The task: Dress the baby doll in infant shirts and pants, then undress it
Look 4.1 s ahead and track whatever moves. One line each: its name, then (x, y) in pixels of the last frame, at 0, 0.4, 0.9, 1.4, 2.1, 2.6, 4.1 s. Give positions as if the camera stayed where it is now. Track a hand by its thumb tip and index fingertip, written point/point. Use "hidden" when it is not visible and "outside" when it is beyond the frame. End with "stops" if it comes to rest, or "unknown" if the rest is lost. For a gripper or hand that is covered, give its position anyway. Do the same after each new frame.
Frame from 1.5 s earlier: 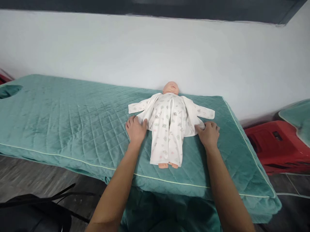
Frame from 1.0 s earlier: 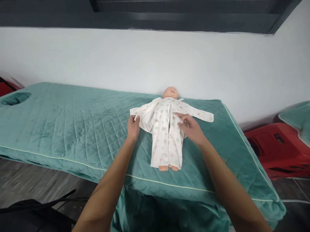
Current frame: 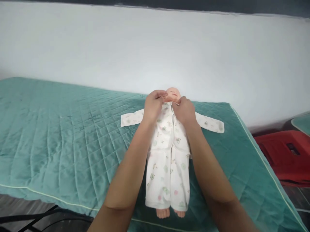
left hand: (166, 100)/(169, 96) (169, 105)/(171, 106) (168, 105)/(169, 106) (170, 102)/(171, 101) (170, 106)/(170, 101) (172, 105)/(171, 99) (165, 107)/(174, 104)
right hand: (176, 102)/(178, 103) (179, 105)/(181, 109) (175, 102)/(175, 106) (176, 103)/(174, 105) (172, 106)/(171, 104) (171, 107)/(173, 105) (175, 105)/(176, 104)

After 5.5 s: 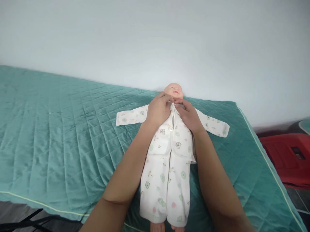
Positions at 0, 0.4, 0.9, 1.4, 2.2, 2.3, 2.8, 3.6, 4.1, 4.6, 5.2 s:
left hand: (166, 103)/(175, 103) (167, 103)/(173, 105) (171, 103)/(174, 104) (171, 104)/(175, 104) (171, 109)/(173, 112) (171, 113)/(174, 115) (174, 115)/(174, 115) (174, 115)/(174, 115) (173, 115)/(173, 115) (174, 115)/(173, 116) (173, 118)/(174, 115)
right hand: (177, 106)/(173, 104) (177, 105)/(174, 106) (177, 105)/(174, 106) (178, 106)/(173, 106) (175, 115)/(179, 116) (173, 120)/(178, 119) (180, 119)/(178, 117) (178, 118)/(176, 116) (179, 120)/(176, 117) (173, 123)/(175, 116) (172, 124)/(173, 117)

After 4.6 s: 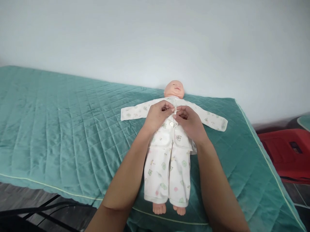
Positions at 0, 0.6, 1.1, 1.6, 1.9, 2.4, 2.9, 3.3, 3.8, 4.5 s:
left hand: (175, 109)/(174, 109) (174, 112)/(175, 108) (174, 112)/(172, 107) (171, 110)/(176, 109) (168, 111)/(177, 111) (169, 110)/(174, 113) (169, 112)/(170, 113) (172, 124)/(172, 125) stops
right hand: (174, 116)/(175, 110) (173, 117)/(174, 111) (172, 118)/(174, 108) (174, 117)/(175, 108) (173, 118)/(174, 108) (173, 117)/(175, 107) (175, 122)/(179, 120) (178, 126)/(185, 132) (178, 123)/(180, 128) (178, 123)/(176, 122)

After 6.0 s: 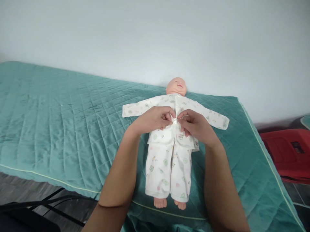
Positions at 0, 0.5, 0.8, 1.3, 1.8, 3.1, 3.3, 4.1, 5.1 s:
left hand: (171, 124)/(175, 121) (170, 105)/(176, 105) (170, 106)/(178, 105) (170, 106)/(179, 105) (153, 104)/(154, 97) (152, 196)/(153, 189) (152, 196)/(155, 193) (169, 208)/(174, 199) (172, 195)/(177, 192)
right hand: (179, 120)/(178, 119) (188, 111)/(187, 110) (182, 113)/(180, 109) (182, 113)/(176, 109) (193, 110)/(193, 102) (173, 211)/(171, 202) (170, 198)/(167, 194) (189, 207)/(189, 198) (196, 213)/(196, 212)

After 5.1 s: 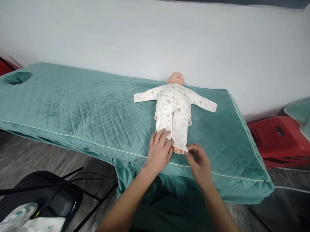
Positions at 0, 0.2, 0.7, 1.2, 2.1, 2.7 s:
white baby clothes with teal prints: (28, 222) (28, 222) (28, 222) (28, 222) (28, 222) outside
left hand: (171, 146)/(174, 144) (170, 148)/(172, 146) (165, 154)/(169, 147) (167, 150)/(169, 150) (105, 156)/(106, 152) outside
right hand: (186, 151)/(186, 151) (186, 152)/(185, 152) (187, 155)/(186, 150) (186, 158)/(185, 150) unknown

